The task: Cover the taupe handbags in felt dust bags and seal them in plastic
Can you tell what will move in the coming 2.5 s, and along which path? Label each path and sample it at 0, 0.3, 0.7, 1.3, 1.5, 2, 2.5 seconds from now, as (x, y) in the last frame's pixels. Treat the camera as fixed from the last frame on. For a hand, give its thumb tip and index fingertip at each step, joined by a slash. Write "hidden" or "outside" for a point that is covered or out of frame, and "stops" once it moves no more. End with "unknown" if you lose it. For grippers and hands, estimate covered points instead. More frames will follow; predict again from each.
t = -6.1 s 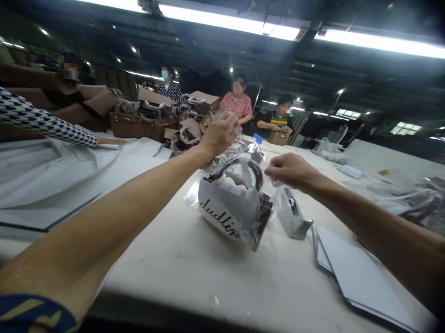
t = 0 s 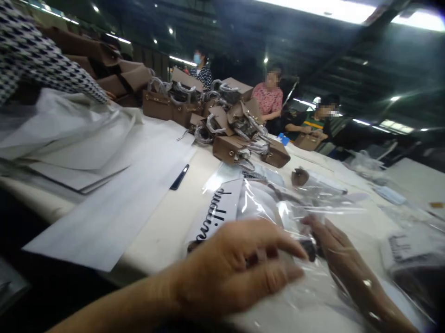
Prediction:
taupe handbag in clear plastic bag with white logo dust bag: (247, 227) (236, 223) (229, 213) (226, 218) (237, 220) (308, 247) (310, 241)
left hand: (298, 284)/(309, 258) (271, 171)/(300, 184) (220, 127)/(243, 137) (199, 118)/(221, 122) (243, 129)/(241, 133) (317, 161)/(310, 166) (366, 180)/(347, 183)
right hand: (309, 219)/(304, 227) (299, 189)/(298, 183) (315, 218)/(298, 195) (316, 200)/(316, 168) (316, 184)/(305, 171) (321, 160)/(321, 167) (380, 167)/(360, 189)

